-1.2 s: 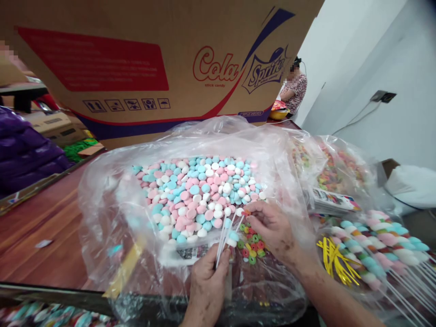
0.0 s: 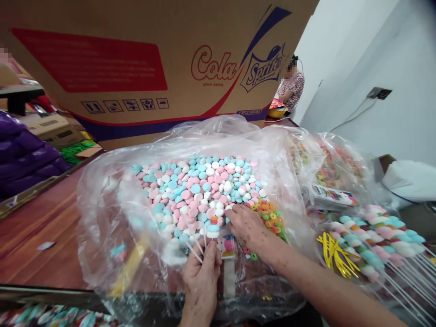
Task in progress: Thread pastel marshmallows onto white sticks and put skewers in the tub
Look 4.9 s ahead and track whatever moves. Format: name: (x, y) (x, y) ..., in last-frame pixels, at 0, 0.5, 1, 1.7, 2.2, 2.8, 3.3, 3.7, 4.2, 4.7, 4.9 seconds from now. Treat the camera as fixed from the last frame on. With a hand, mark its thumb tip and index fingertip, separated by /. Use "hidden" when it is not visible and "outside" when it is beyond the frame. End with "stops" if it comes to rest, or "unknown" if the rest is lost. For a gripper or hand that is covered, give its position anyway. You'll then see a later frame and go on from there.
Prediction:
bunch of white sticks: (196, 249) (200, 247) (199, 249) (220, 238) (222, 236) (221, 237) (219, 237) (218, 237) (219, 237) (213, 240) (207, 244)
blue and white marshmallow skewer: (213, 231) (217, 230) (216, 230) (231, 235) (232, 234) (231, 235) (229, 234) (229, 234) (229, 234) (227, 237) (223, 236)
red gummy ring: (214, 221) (219, 220) (217, 221) (235, 226) (236, 226) (233, 225) (233, 225) (232, 224) (233, 224) (228, 233) (227, 232)
blue and white marshmallow: hidden hidden (232, 216) (243, 205) (244, 206) (238, 207) (238, 204) (235, 208) (237, 209) (230, 228) (229, 226)
left hand: (218, 240)/(218, 249) (219, 239)/(218, 247) (219, 240)/(220, 245) (230, 245)/(233, 247) (229, 246)/(233, 253) (230, 247)/(233, 242) (230, 246)/(233, 243) (229, 245)/(232, 241) (229, 245)/(231, 241) (227, 244)/(228, 244) (227, 242)/(226, 244)
right hand: (232, 220)/(227, 219) (240, 220)/(236, 221) (237, 217)/(231, 216) (248, 205)/(247, 200) (247, 207)/(245, 201) (245, 210)/(234, 205) (244, 209)/(233, 199) (242, 211)/(231, 202) (244, 212)/(230, 203) (235, 234)/(219, 220) (235, 237)/(218, 219)

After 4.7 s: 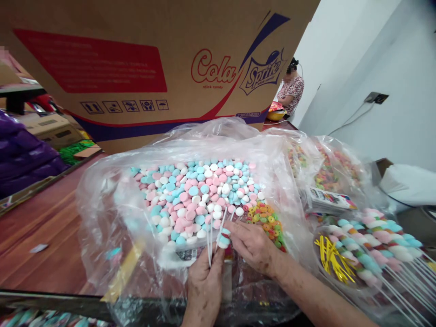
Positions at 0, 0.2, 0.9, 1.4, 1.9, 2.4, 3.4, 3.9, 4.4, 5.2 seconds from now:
bunch of white sticks: (210, 243) (204, 248) (202, 250) (202, 249) (206, 247) (218, 239) (197, 249) (197, 249) (207, 247) (212, 243)
blue and white marshmallow skewer: (223, 241) (219, 240) (219, 236) (220, 234) (223, 235) (231, 238) (215, 232) (216, 232) (223, 232) (226, 233)
red gummy ring: (225, 236) (224, 235) (221, 233) (222, 230) (225, 232) (231, 235) (215, 230) (217, 231) (223, 231) (226, 232)
blue and white marshmallow: (226, 232) (225, 230) (222, 225) (223, 223) (227, 224) (235, 228) (217, 223) (217, 224) (226, 224) (229, 224)
green gummy ring: hidden hidden hidden hidden (241, 219) (243, 209) (219, 215) (220, 214) (228, 216) (232, 216)
pink and white marshmallow: hidden hidden hidden hidden hidden hidden hidden (228, 208) (237, 201) (235, 204)
left hand: (223, 248)/(225, 247) (223, 246)/(223, 248) (220, 245)/(221, 256) (220, 244)/(221, 249) (222, 247)/(224, 253) (227, 250)/(229, 262) (216, 244)/(215, 246) (216, 245)/(216, 245) (222, 247)/(223, 248) (224, 247)/(225, 246)
right hand: (232, 237)/(215, 224) (231, 241)/(215, 223) (249, 220)/(245, 223) unknown

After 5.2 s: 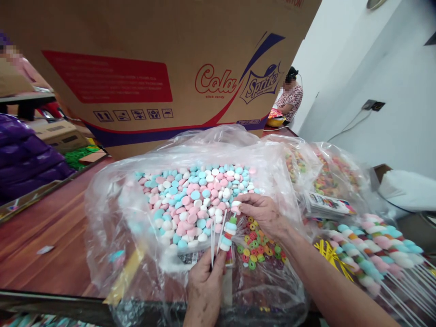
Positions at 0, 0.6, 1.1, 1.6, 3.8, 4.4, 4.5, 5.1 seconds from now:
bunch of white sticks: (214, 246) (209, 248) (209, 243) (210, 237) (226, 235) (224, 241) (218, 241) (202, 241)
blue and white marshmallow skewer: (228, 236) (224, 236) (228, 231) (233, 225) hidden hidden hidden hidden
white skewer stick: hidden hidden hidden hidden hidden (232, 227) (227, 230) (213, 230)
pink and white marshmallow: (236, 207) (228, 215) (231, 217) (240, 205) hidden hidden hidden hidden
right hand: (238, 207)/(235, 202) (235, 219)/(223, 211) (241, 220)/(229, 211) (247, 214)/(240, 197) outside (255, 257)/(254, 229) (258, 247)/(255, 224) (245, 218)/(237, 211)

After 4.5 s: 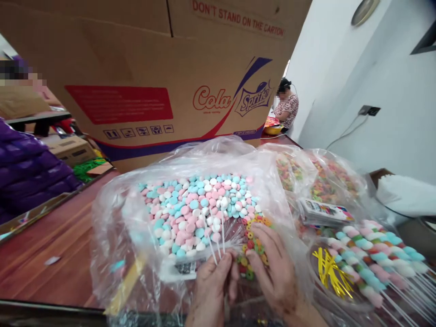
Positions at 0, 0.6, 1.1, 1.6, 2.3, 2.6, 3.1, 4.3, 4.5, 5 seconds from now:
bunch of white sticks: (215, 250) (200, 249) (196, 250) (198, 251) (206, 247) (206, 249) (207, 249) (206, 252) (210, 250) (213, 255)
white skewer stick: (223, 238) (211, 239) (206, 239) (209, 241) (217, 239) (218, 242) (219, 241) (219, 242) (225, 237) (227, 245)
left hand: (234, 251)/(238, 257) (213, 250)/(219, 250) (209, 252)/(216, 256) (212, 253)/(219, 256) (216, 252)/(221, 251) (217, 254)/(222, 255) (217, 254)/(223, 256) (217, 254)/(222, 257) (221, 257)/(225, 265) (222, 260)/(226, 257)
right hand: (253, 255)/(250, 232) (241, 226)/(234, 220) (241, 233)/(232, 233) (241, 230)/(233, 230) (251, 242)/(249, 247) (252, 245)/(249, 251) (246, 243)/(246, 254) (244, 236)/(243, 243) (243, 230)/(239, 231) (241, 222)/(240, 217)

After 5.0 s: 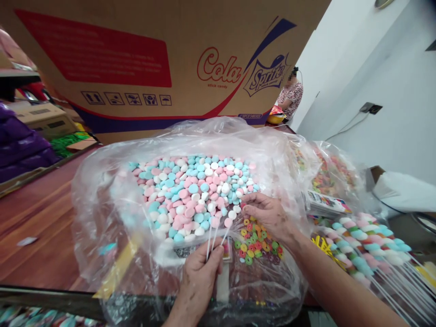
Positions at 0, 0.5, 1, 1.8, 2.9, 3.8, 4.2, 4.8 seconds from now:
bunch of white sticks: (211, 241) (205, 237) (206, 238) (207, 238) (218, 232) stops
white marshmallow: hidden (232, 214) (233, 215) (236, 209) (242, 204) (244, 212) (243, 210) (242, 207)
right hand: (244, 209)/(242, 204) (242, 212)/(234, 214) (237, 212)/(233, 213) (238, 213)/(238, 209) (242, 210)/(245, 204) (249, 216)/(238, 214) (254, 202)/(241, 196) (250, 204)/(241, 199)

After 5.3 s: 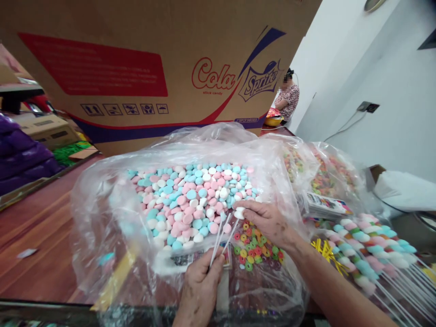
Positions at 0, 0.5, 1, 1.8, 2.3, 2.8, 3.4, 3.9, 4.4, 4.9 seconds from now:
bunch of white sticks: (219, 238) (212, 240) (208, 241) (195, 240) (193, 239) (195, 239) (197, 240) (206, 242) (216, 243) (214, 244)
white skewer stick: (231, 235) (224, 242) (220, 242) (210, 235) (210, 234) (212, 235) (213, 234) (221, 237) (228, 241) (223, 242)
white marshmallow: (239, 213) (232, 217) (222, 229) (210, 233) (210, 234) (211, 235) (213, 233) (220, 238) (228, 241) (223, 242)
red gummy ring: hidden hidden hidden hidden hidden hidden hidden (239, 213) (239, 218) (225, 233)
left hand: (222, 256)/(227, 253) (219, 255)/(225, 255) (217, 253)/(221, 250) (213, 247)/(212, 246) (211, 247)/(211, 248) (212, 248)/(212, 248) (215, 247)/(214, 249) (217, 252)/(219, 251) (223, 256)/(228, 256) (220, 255)/(224, 257)
right hand: (243, 213)/(233, 206) (238, 218)/(228, 211) (228, 230)/(215, 223) (237, 221)/(235, 227) (229, 225)/(227, 226) (239, 236)/(234, 235) unknown

